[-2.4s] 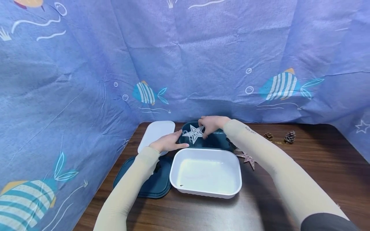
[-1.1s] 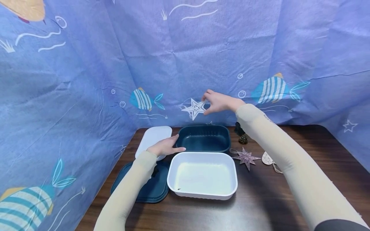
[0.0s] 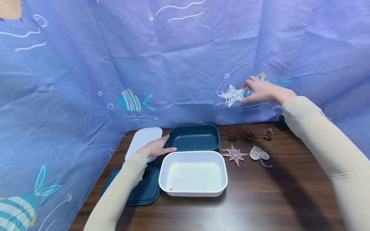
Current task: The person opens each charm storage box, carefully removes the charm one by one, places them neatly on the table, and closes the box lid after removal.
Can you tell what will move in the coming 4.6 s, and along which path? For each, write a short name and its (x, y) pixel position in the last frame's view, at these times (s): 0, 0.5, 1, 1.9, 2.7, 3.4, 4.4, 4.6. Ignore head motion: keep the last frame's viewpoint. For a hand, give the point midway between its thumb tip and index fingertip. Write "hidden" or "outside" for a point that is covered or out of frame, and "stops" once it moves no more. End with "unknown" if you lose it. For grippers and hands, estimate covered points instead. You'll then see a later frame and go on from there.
white star ornament: (233, 96) (257, 97) (281, 103) (288, 122) (287, 138) (286, 151) stops
right hand: (243, 95) (270, 96) (294, 103) (301, 124) (300, 142) (298, 155) stops

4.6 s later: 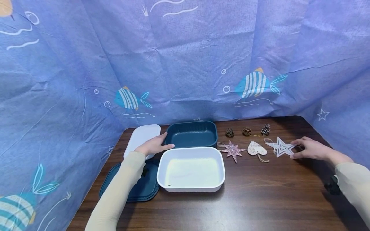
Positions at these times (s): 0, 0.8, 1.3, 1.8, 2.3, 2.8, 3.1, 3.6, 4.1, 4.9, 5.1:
dark teal box lid: (138, 183) (138, 183) (138, 183) (138, 183) (138, 183) (138, 183) (138, 183) (138, 183) (129, 181) stops
left hand: (170, 139) (167, 136) (148, 132) (121, 134) (108, 141) (105, 151) (106, 157) (109, 163) (111, 164) stops
right hand: (295, 152) (289, 139) (257, 126) (220, 124) (187, 131) (160, 148) (149, 159) (138, 173) (132, 188) (141, 194) (142, 193)

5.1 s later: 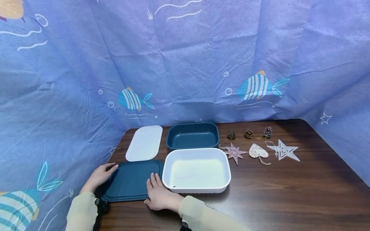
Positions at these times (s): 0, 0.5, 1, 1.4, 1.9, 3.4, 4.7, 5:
dark teal box lid: (131, 180) (129, 182) (126, 178) (126, 169) (141, 155) (192, 136) (193, 117) (190, 120)
left hand: (114, 166) (111, 169) (103, 168) (102, 158) (115, 144) (156, 129) (159, 127) (161, 128)
right hand: (144, 192) (144, 193) (140, 189) (141, 178) (162, 161) (221, 123) (225, 114) (221, 120)

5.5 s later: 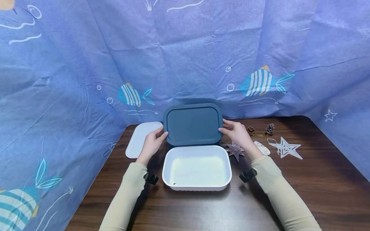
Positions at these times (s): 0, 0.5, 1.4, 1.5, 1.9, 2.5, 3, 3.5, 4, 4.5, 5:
left hand: (165, 129) (167, 132) (169, 131) (169, 131) (169, 132) (169, 133) (169, 133) (169, 133) (168, 131) (145, 123) (121, 130)
right hand: (221, 123) (220, 126) (219, 126) (219, 126) (218, 126) (218, 128) (218, 129) (218, 129) (217, 127) (194, 111) (163, 122)

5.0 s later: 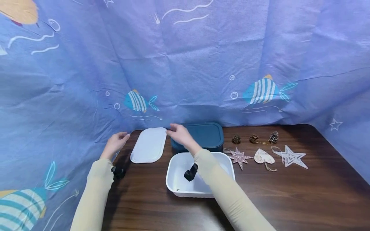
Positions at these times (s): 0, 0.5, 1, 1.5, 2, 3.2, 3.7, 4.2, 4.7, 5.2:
white box lid: (149, 145) (149, 145) (148, 144) (149, 144) (145, 145) (144, 122) (152, 113) (163, 113) (171, 114) (175, 119)
left hand: (127, 134) (126, 144) (131, 148) (133, 149) (129, 150) (124, 127) (131, 119) (141, 117) (151, 111) (147, 107)
right hand: (167, 127) (156, 141) (155, 149) (153, 152) (154, 149) (157, 131) (167, 123) (179, 124) (186, 125) (191, 130)

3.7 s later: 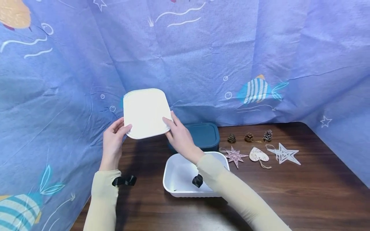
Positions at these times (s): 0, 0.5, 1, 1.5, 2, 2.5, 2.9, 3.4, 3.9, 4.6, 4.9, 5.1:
white box lid: (147, 114) (158, 113) (166, 114) (169, 119) (168, 122) (167, 123) (171, 121) (174, 119) (180, 121) (185, 126) (187, 130) (188, 132)
left hand: (126, 121) (136, 118) (147, 113) (142, 108) (128, 106) (129, 107) (129, 107) (130, 107) (139, 107) (144, 109) (149, 114) (151, 116)
right hand: (163, 124) (174, 124) (182, 126) (187, 130) (189, 134) (190, 137) (195, 133) (208, 118) (222, 107) (221, 109) (220, 114) (220, 116)

